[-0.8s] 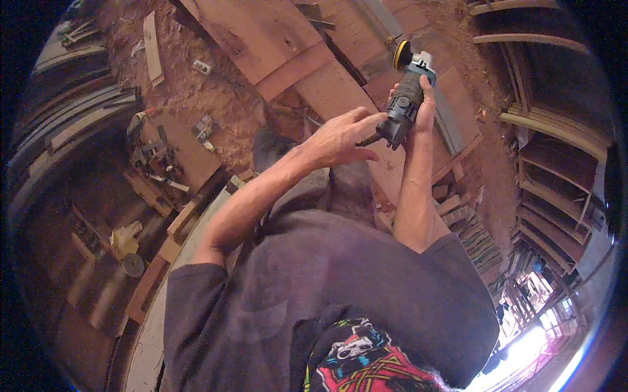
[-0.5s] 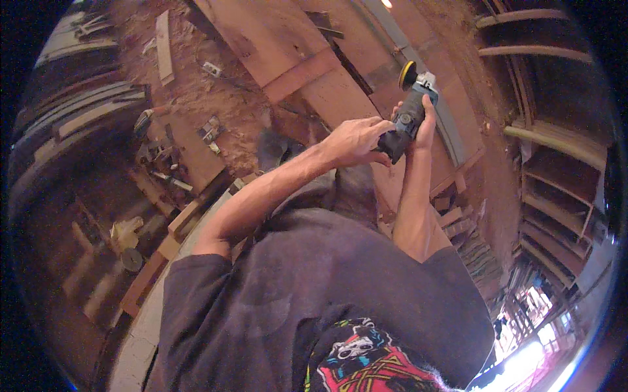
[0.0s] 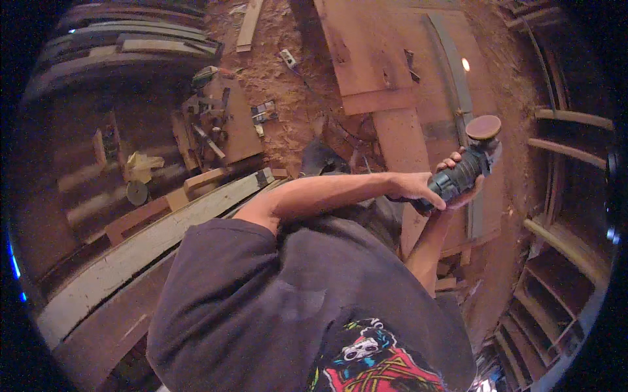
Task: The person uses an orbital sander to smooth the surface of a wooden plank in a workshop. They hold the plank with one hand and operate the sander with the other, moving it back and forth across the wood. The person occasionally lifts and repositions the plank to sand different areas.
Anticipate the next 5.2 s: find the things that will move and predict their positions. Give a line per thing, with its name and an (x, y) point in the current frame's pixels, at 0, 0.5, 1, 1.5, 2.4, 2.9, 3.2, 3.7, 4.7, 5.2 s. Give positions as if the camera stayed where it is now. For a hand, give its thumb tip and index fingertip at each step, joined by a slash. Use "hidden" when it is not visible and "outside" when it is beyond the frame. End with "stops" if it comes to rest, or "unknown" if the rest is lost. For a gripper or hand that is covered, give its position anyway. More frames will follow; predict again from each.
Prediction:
angle grinder with yellow sanding disc: (459, 173) (441, 159) (416, 172) (432, 169) (428, 180) (424, 180) (421, 178) (421, 182) (390, 153) (390, 153)
left hand: (441, 212)/(440, 197) (412, 192)/(410, 165) (277, 271)/(366, 169) (75, 142)/(82, 75) (176, 45)/(209, 20) (192, 43)/(224, 25) (199, 41)/(231, 24) (197, 39)/(234, 22) (178, 61)/(231, 47) (178, 73)/(222, 50)
right hand: (483, 178)/(462, 150) (425, 153)/(436, 153) (402, 181)/(425, 167) (413, 189)/(437, 178) (416, 195)/(434, 184) (410, 194)/(431, 184) (410, 193)/(431, 180) (405, 193)/(426, 186) (228, 75)/(234, 44) (216, 86)/(206, 61)

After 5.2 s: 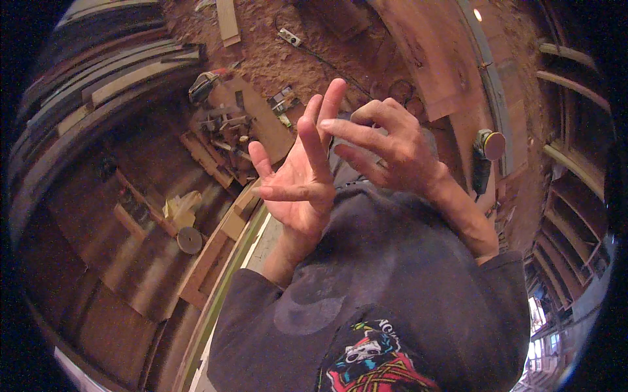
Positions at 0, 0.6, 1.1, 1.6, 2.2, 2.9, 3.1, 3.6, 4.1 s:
left hand: (250, 136)/(317, 89) (246, 137)/(316, 88) (245, 146)/(312, 93) (243, 152)/(307, 95) (232, 153)/(295, 94) (232, 151)/(289, 87) (231, 150)/(288, 85) (208, 184)/(254, 90) (217, 160)/(274, 85)
right hand: (341, 152)/(325, 125) (345, 160)/(322, 145) (342, 164)/(320, 150) (340, 149)/(319, 129) (339, 154)/(327, 128) (349, 144)/(329, 116) (348, 143)/(327, 113) (361, 167)/(343, 139) (353, 166)/(341, 149)

